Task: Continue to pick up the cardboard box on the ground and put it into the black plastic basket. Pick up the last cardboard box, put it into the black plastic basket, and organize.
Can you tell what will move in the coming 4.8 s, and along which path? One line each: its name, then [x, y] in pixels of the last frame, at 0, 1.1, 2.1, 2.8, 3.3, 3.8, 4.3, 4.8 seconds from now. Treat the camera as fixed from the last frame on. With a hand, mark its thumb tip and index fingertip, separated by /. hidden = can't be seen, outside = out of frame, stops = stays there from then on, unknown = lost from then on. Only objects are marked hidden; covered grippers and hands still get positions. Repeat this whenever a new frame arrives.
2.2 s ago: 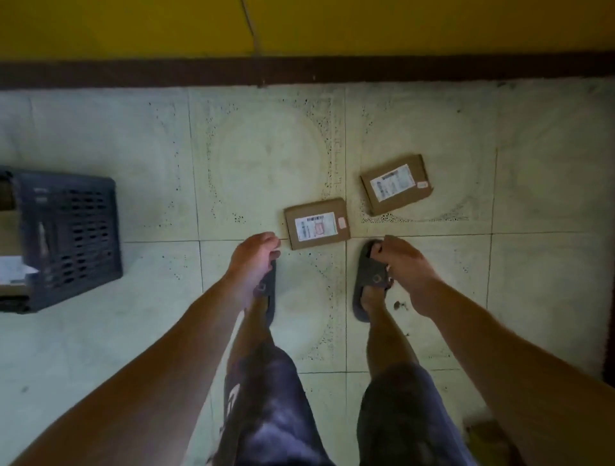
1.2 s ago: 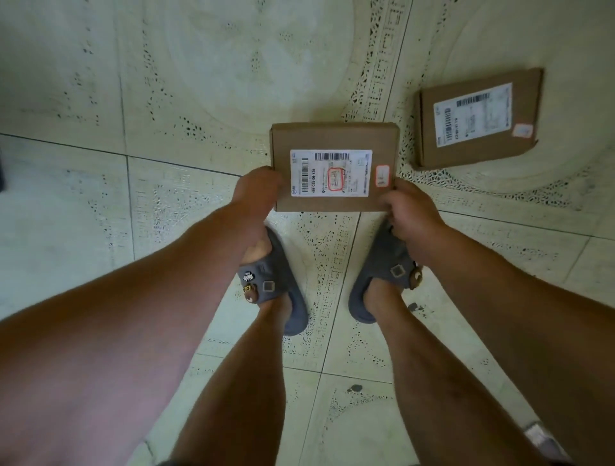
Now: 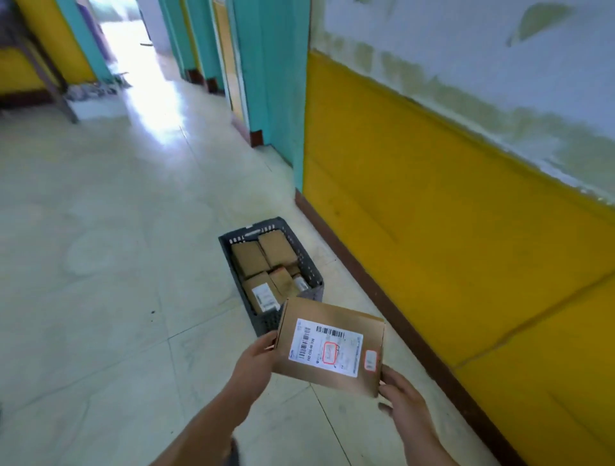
cardboard box with red-circled label: [330, 346] [235, 214] [251, 254] stops
left hand: [286, 359]/[295, 338] [208, 191]/[214, 197] [240, 238]/[244, 241] [239, 205]/[245, 210] [251, 213]/[258, 219] [298, 362]/[314, 370] outside outside
right hand: [380, 388]/[374, 367] [244, 220]/[247, 213] [249, 260]/[253, 260] [243, 227]/[249, 230] [229, 249]/[244, 261] [267, 459]/[291, 465] outside outside

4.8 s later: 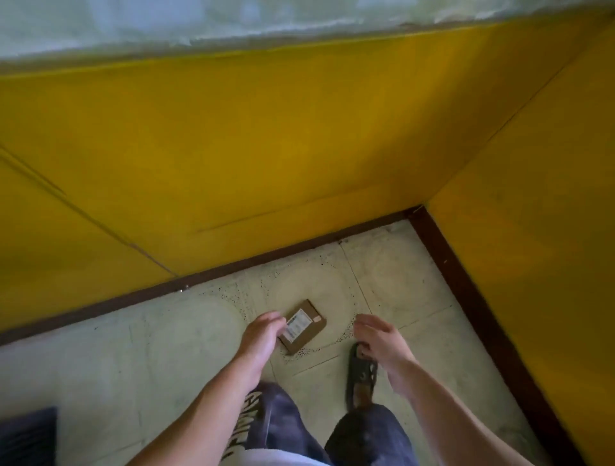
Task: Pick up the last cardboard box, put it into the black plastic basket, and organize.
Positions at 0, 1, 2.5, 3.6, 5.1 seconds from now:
cardboard box with white label and corner sticker: [301, 327] [298, 324] [187, 442] outside outside
left hand: [282, 318]/[284, 312] [289, 336]/[281, 337] outside unknown
right hand: [354, 329]/[350, 316] [322, 313]/[320, 309] [233, 389]/[216, 393] outside outside

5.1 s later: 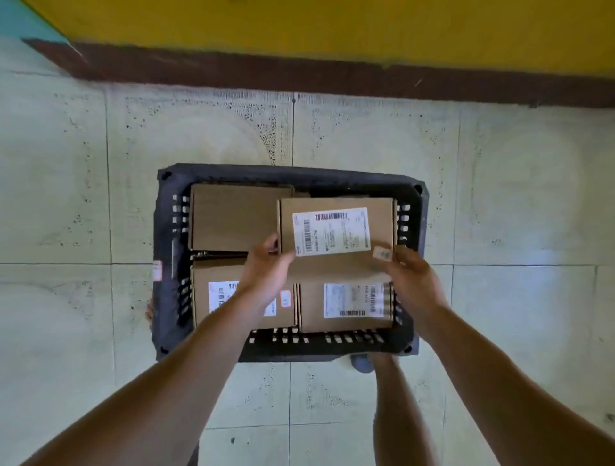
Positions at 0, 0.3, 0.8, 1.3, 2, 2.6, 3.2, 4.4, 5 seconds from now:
cardboard box with white label and corner sticker: [337, 238] [346, 225] [352, 225] [347, 228] [347, 228] [347, 228] [358, 227] [304, 203] [350, 254]
small taped carton with red edge: hidden hidden hidden hidden hidden [350, 253] [350, 253] [335, 222] [356, 217]
left hand: [298, 248]/[301, 237] [309, 242]/[294, 221] [304, 235]/[295, 214] [256, 254]/[251, 216] [251, 302]/[240, 264] [254, 315]/[240, 266] [314, 236]/[326, 199] [249, 243]/[247, 214] [287, 268]/[312, 242]
right hand: [379, 256]/[373, 254] [368, 257]/[364, 237] [370, 261]/[367, 241] [316, 260]/[323, 222] [334, 289]/[341, 264] [325, 320]/[346, 286] [349, 290]/[364, 260] [361, 223]/[357, 206] [360, 278]/[377, 247]

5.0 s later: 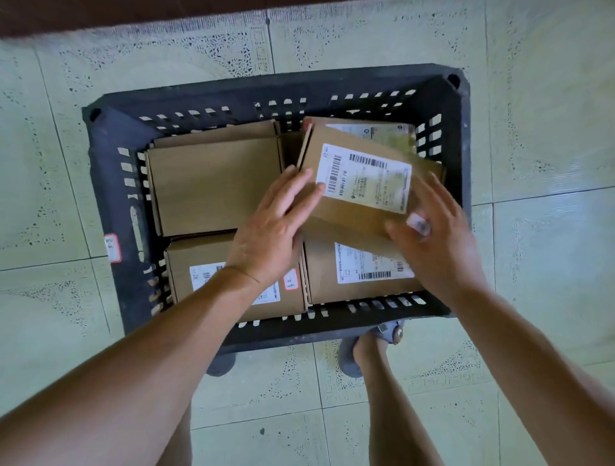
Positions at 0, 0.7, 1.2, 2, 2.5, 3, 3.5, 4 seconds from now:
cardboard box with white label and corner sticker: [367, 189] [354, 158] [358, 162] [356, 177] stops
left hand: [286, 225]/[314, 183] [301, 225]/[311, 194] [244, 213]/[216, 139] [247, 305]/[228, 233] [240, 299]/[223, 233] [241, 240]/[218, 182] [252, 182]/[222, 116] [260, 179]/[244, 141]
right hand: [386, 220]/[404, 172] [378, 208]/[366, 173] [334, 215]/[332, 138] [357, 285]/[360, 244] [344, 293]/[349, 250] [329, 226]/[331, 167] [325, 180]/[346, 125] [317, 177]/[332, 129]

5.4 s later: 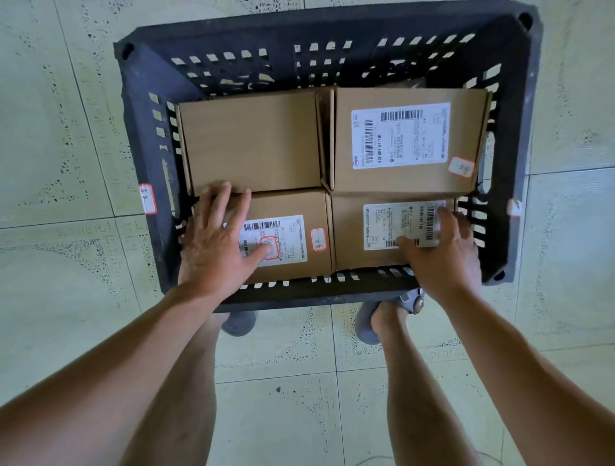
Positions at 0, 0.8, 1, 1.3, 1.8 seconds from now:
left hand: [270, 248]/[244, 192] [347, 188]/[330, 141] [342, 188]/[326, 137] [318, 198]/[304, 156] [298, 257]/[292, 223]
right hand: [401, 237]/[438, 209] [435, 141]/[455, 115] [435, 152]/[461, 121] [425, 172]/[435, 133] [399, 225]/[397, 185]

